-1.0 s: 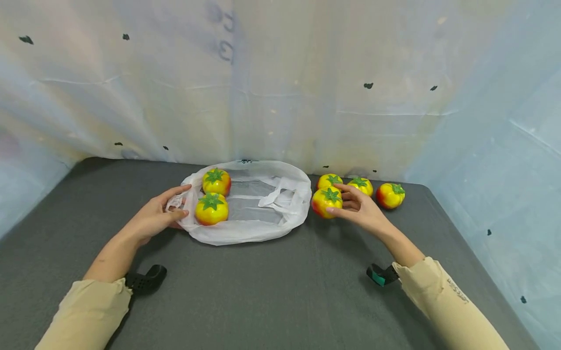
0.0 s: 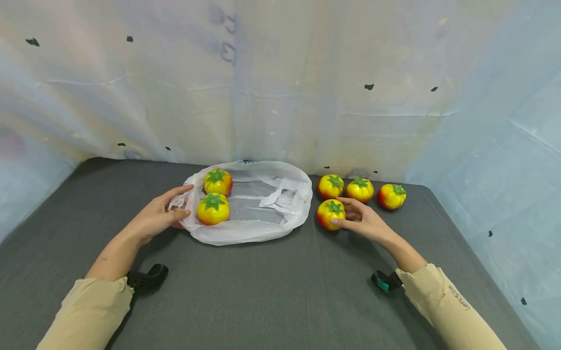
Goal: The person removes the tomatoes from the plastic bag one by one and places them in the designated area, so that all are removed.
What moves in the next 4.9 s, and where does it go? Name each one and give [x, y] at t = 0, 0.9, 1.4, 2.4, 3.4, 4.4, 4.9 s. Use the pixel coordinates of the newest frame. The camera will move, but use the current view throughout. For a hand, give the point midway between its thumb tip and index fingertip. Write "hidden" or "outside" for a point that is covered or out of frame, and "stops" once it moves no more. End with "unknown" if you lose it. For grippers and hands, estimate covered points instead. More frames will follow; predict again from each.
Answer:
right hand: [333, 209] [340, 204] [345, 192] [310, 178] [269, 183] [239, 196] [226, 199]

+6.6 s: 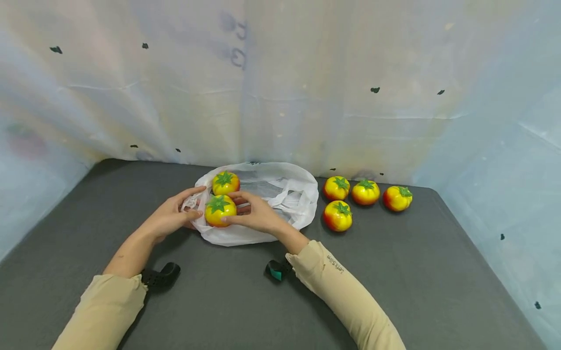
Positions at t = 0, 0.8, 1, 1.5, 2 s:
yellow-red tomato: [221, 211] [231, 208] [236, 207] [251, 206] [263, 203]
right hand: [221, 208] [233, 205] [237, 205] [252, 203] [265, 201]

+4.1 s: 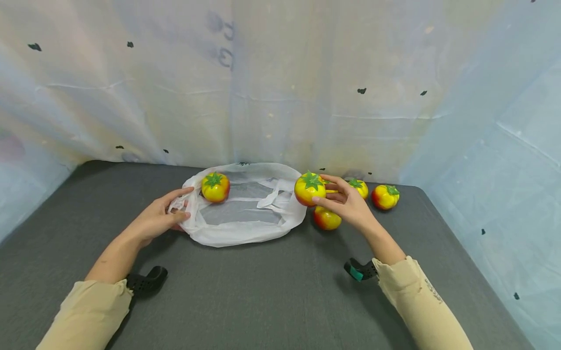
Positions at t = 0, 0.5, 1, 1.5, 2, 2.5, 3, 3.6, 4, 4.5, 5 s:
yellow-red tomato: [310, 190] [327, 189] [344, 189] [355, 192] [359, 202] [360, 212] [358, 215] stops
right hand: [314, 188] [331, 188] [351, 186] [360, 191] [365, 200] [366, 210] [365, 214] [365, 215] [368, 215] [370, 212] [377, 202]

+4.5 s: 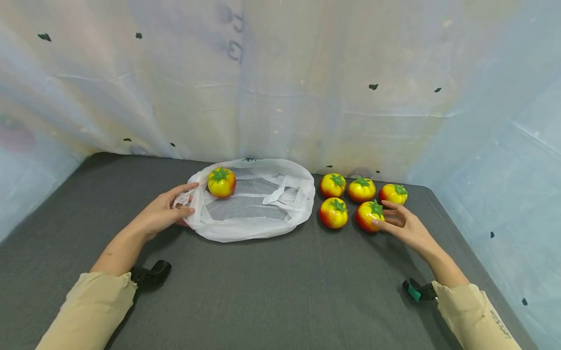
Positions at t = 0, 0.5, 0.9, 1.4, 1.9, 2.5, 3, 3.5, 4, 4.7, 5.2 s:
right hand: [377, 211] [385, 201] [387, 195] [378, 188] [366, 182] [342, 182] [327, 181] [310, 182] [294, 183] [263, 177] [240, 172]

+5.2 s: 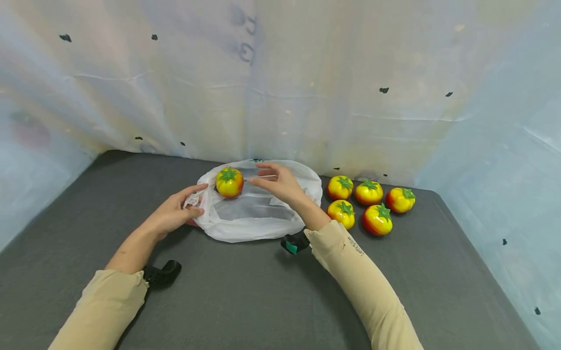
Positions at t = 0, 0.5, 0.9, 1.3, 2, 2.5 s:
yellow-red tomato: [230, 183] [230, 183] [230, 183] [229, 182] [232, 185] [241, 186]
right hand: [248, 172] [235, 173] [229, 172] [226, 176] [227, 179] [238, 180]

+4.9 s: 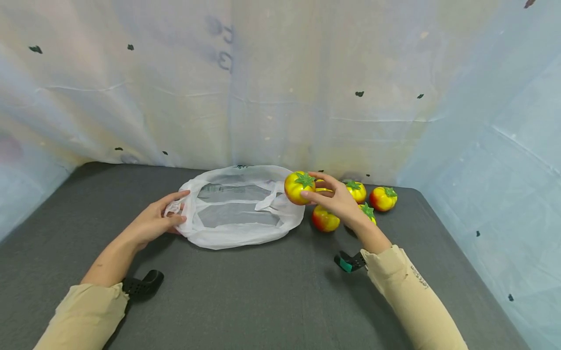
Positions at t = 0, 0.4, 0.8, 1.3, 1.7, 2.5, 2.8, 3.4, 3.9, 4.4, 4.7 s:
yellow-red tomato: [300, 188] [316, 186] [327, 188] [343, 188] [349, 191] [366, 194] [376, 197] [388, 203] [393, 211] [392, 219] [392, 222]
right hand: [302, 184] [318, 183] [330, 184] [346, 185] [352, 187] [371, 191] [381, 193] [394, 200] [398, 209] [395, 215] [396, 219]

